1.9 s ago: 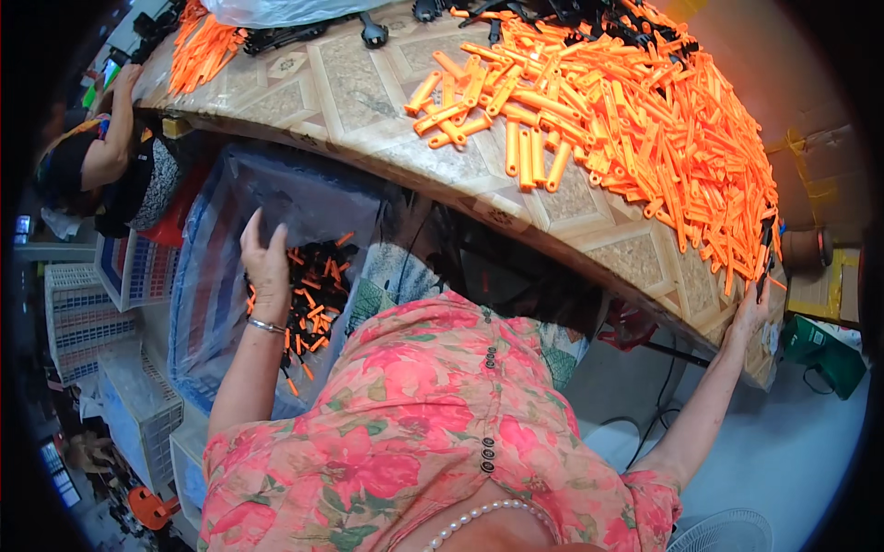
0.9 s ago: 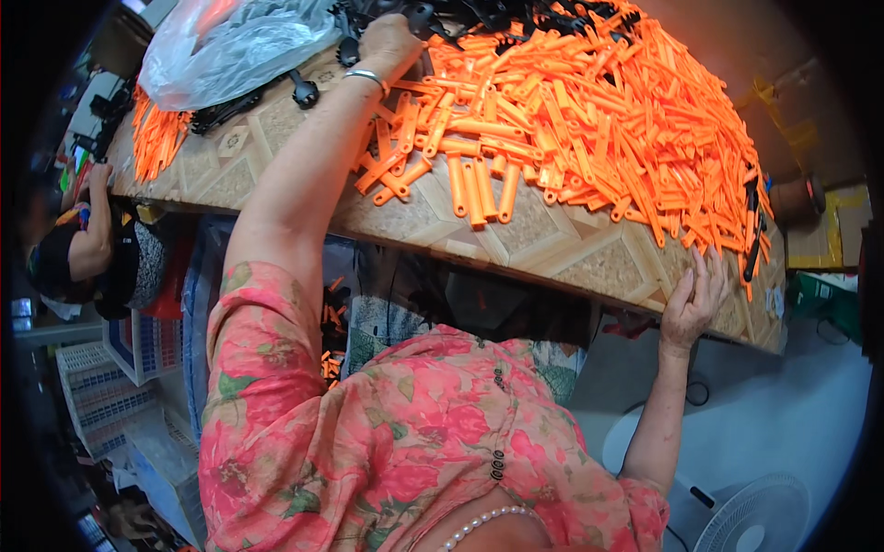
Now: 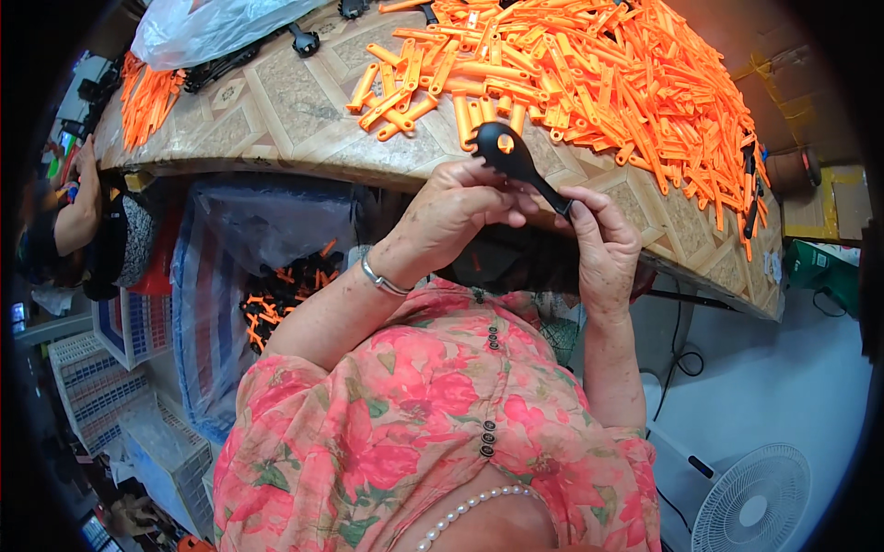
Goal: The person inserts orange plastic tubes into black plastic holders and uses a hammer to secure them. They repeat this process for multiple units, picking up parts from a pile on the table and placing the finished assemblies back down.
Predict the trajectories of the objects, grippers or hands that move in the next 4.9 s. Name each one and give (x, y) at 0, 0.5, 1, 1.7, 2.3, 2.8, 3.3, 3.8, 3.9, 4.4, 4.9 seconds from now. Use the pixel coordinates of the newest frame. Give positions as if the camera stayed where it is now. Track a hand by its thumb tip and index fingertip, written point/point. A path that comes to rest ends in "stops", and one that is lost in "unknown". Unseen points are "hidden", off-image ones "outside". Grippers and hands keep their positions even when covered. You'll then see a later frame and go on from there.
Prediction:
black pasta spoon head: (512, 156) (466, 245) (450, 229) (500, 240) (516, 236) (508, 247) (519, 238) (533, 252) (535, 248) (535, 254) (531, 259)
orange plastic handle half: hidden hidden hidden (616, 199) (610, 192) (610, 214) (608, 219) (564, 252) (570, 246) (562, 255) (552, 259)
left hand: (511, 175)/(532, 174) (498, 212)/(516, 208) (467, 187)/(477, 186) (523, 205)/(534, 206) (534, 221)/(545, 217) (531, 227)/(539, 229) (531, 234)/(540, 236) (535, 258)/(541, 257) (539, 254)/(544, 257) (532, 262)/(537, 261) (532, 268)/(533, 266)
right hand: (566, 204)/(557, 189) (561, 144)/(558, 132) (584, 73)/(589, 72) (628, 194)/(627, 178) (612, 199)/(615, 176) (606, 217)/(609, 202) (608, 222)/(613, 210) (565, 254)/(562, 237) (568, 247)/(565, 228) (570, 254)/(569, 242) (559, 258)/(560, 245)

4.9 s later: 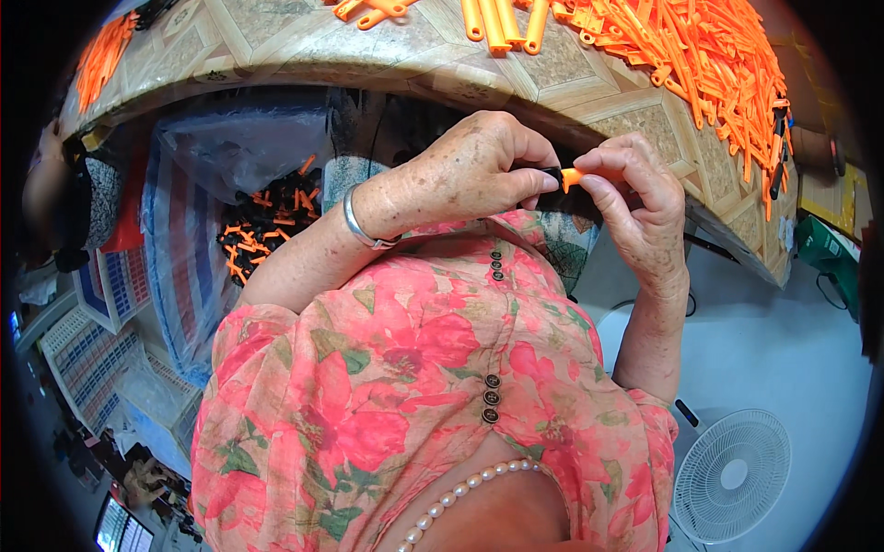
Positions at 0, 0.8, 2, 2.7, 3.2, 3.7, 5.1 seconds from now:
black pasta spoon head: (548, 175) hidden hidden (435, 177) (458, 154) (449, 201) (469, 203)
orange plastic handle half: (575, 178) (577, 187) (562, 218) (549, 204) (556, 185) (573, 201) (558, 214)
left hand: (549, 186)/(549, 184) (539, 199)/(540, 174) (522, 213)/(521, 195) (511, 136)/(531, 224) (510, 130)/(552, 218) (517, 189)/(521, 232) (529, 179)/(553, 201)
right hand: (584, 178)/(587, 163) (573, 191)/(577, 179) (551, 214)/(562, 219) (553, 203)/(556, 204) (557, 183)/(558, 196) (561, 203)/(573, 205) (571, 223)/(568, 190)

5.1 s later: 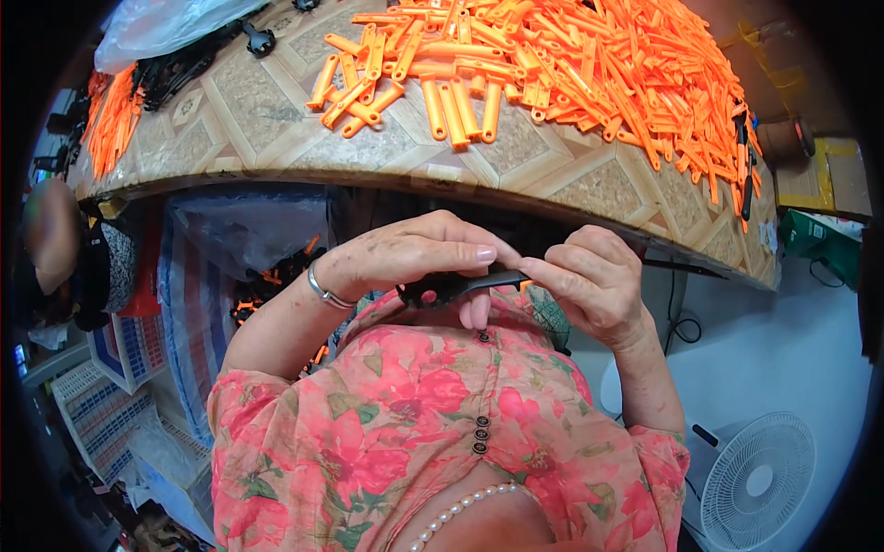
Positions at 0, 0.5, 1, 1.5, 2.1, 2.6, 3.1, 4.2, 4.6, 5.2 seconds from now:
black pasta spoon head: (449, 287) (457, 258) (460, 259) (464, 262) (458, 265) (466, 270) (465, 292) hidden hidden (484, 291)
orange plastic handle half: (526, 284) (526, 173) (521, 171) (522, 169) (513, 169) (530, 185) (537, 239) (538, 265) (537, 275) (557, 242)
orange plastic handle cover: hidden hidden (577, 94) (613, 132) (592, 159) (599, 189) (542, 239) (538, 259) (537, 272) (556, 239)
left hand: (495, 261)/(521, 274) (487, 218)/(509, 199) (487, 220)/(507, 200) (492, 217)/(510, 199) (485, 220)/(502, 199) (500, 228)/(518, 211) (511, 258)/(530, 253) (502, 275)/(504, 259) (506, 280)/(505, 271) (523, 261)/(552, 246)
right hand: (541, 289)/(531, 263) (566, 147)/(564, 110) (565, 92)/(559, 74) (640, 144)/(638, 131) (597, 167)/(596, 141) (599, 194)/(593, 176) (551, 248)/(541, 225) (529, 272)/(540, 258) (529, 281)/(537, 271) (576, 236)/(562, 216)

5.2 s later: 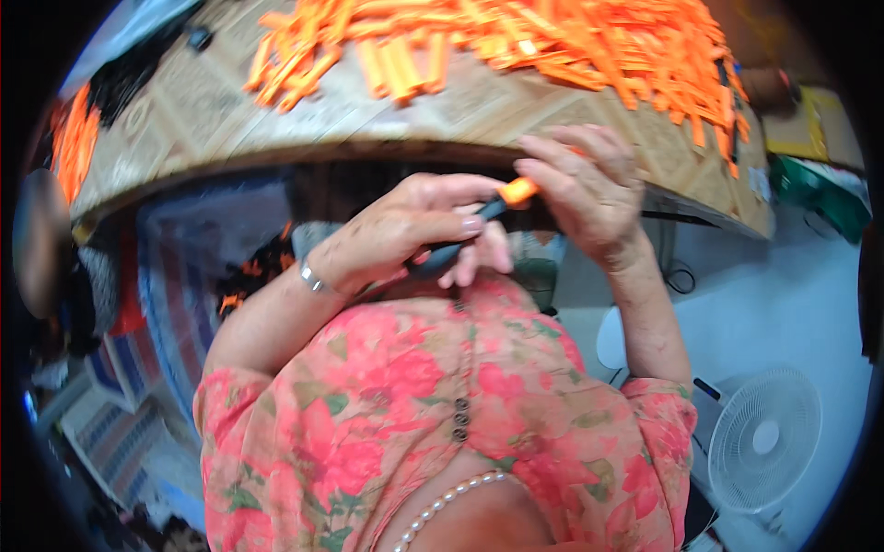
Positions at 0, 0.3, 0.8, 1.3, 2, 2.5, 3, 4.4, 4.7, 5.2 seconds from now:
black pasta spoon head: (445, 254) (440, 216) (452, 222) (460, 217) (460, 218) (461, 213) (462, 209) (198, 295) hidden hidden
orange plastic handle half: (522, 192) (497, 126) (500, 123) (498, 117) (495, 114) (493, 97) (491, 98) (171, 325) hidden hidden
orange plastic handle cover: (521, 189) (496, 124) (499, 122) (496, 116) (494, 113) (491, 96) (489, 97) (170, 324) hidden hidden
small hammer with black grip: (733, 138) (740, 127) (752, 117) (565, 187) (564, 174) (532, 185) (540, 179) (735, 141) (744, 123) (746, 120)
left hand: (483, 216)/(517, 197) (471, 182)/(487, 166) (480, 183)/(496, 164) (480, 175)/(500, 159) (478, 170)/(496, 158) (477, 160)/(496, 161) (477, 157)/(495, 158) (179, 308)/(182, 298) (184, 255)/(165, 249) outside
right hand: (544, 184)/(525, 162) (710, 136)/(728, 122) (739, 134)/(743, 123) (581, 243)/(573, 196) (590, 221)/(580, 171) (576, 224)/(556, 175) (578, 218)/(558, 168) (705, 169)/(724, 145) (730, 132)/(744, 120) (712, 136)/(725, 120)

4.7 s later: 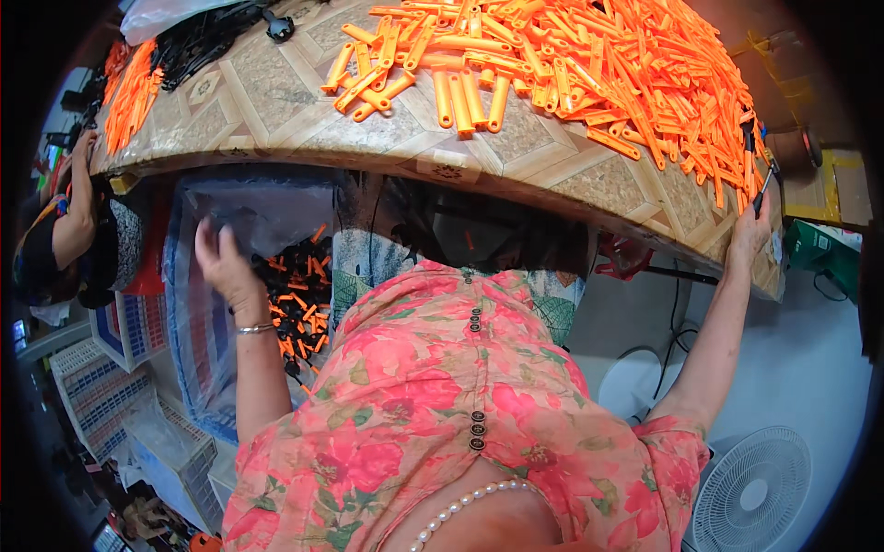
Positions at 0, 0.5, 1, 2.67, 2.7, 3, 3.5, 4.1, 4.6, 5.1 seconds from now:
black pasta spoon head: hidden hidden hidden (527, 144) (522, 140) (490, 123) (499, 119) (458, 104) (392, 102) (323, 100)
left hand: (224, 228)/(206, 218) outside outside (526, 196)/(531, 196) (524, 191)/(530, 192) (505, 171)/(512, 162) (514, 168)/(521, 161) (489, 149)/(493, 148) (430, 136)/(433, 130) (361, 116)/(357, 96)
right hand: (752, 200)/(766, 189) (733, 202)/(747, 188) (708, 206)/(712, 187) (606, 141)/(617, 111) (617, 135)/(630, 108) (646, 151)/(656, 142) (669, 155)/(668, 143) (531, 61)/(543, 28) (474, 35)/(497, 17) (582, 47)/(597, 44)

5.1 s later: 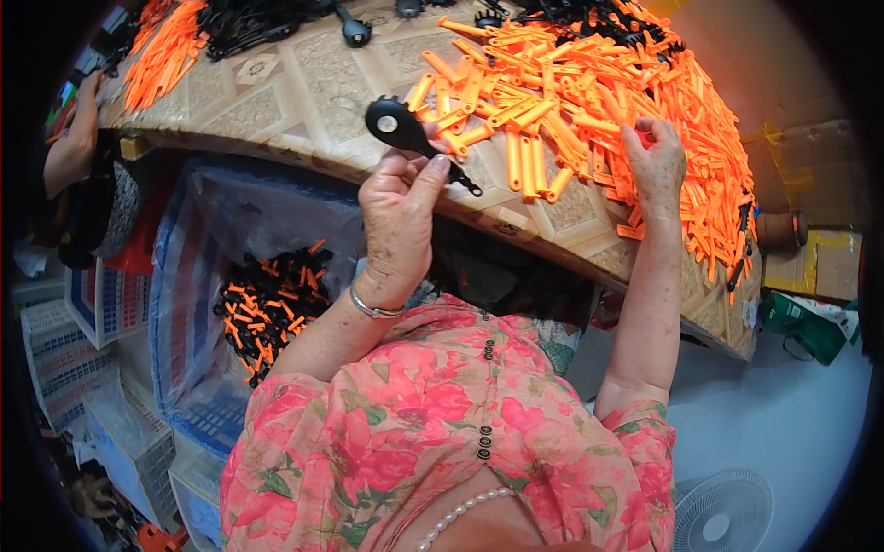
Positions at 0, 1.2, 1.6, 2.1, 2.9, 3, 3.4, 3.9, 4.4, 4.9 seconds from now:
black pasta spoon head: (402, 130) (520, 168) (500, 154) (484, 155) (494, 172) (507, 177) (521, 191) (525, 194) (526, 199) (540, 205)
orange plastic handle half: hidden hidden hidden (615, 125) (592, 207) (579, 223) (594, 246) (591, 249) (598, 272) (596, 285)
left hand: (438, 157)/(436, 135) (540, 205)/(550, 203) (534, 193)/(542, 180) (515, 173)/(529, 165) (529, 189)/(541, 178) (538, 198)/(550, 186) (567, 226)/(574, 207) (574, 239)/(579, 218) (577, 275)/(586, 243) (581, 279)/(587, 256)
right hand: (625, 126)/(636, 124) (647, 126)/(660, 115) (638, 110)/(639, 98) (608, 120)/(615, 106) (604, 214)/(601, 198) (592, 233)/(588, 215) (603, 254)/(600, 236) (594, 259)/(599, 241) (585, 269)/(591, 262) (581, 270)/(586, 275)

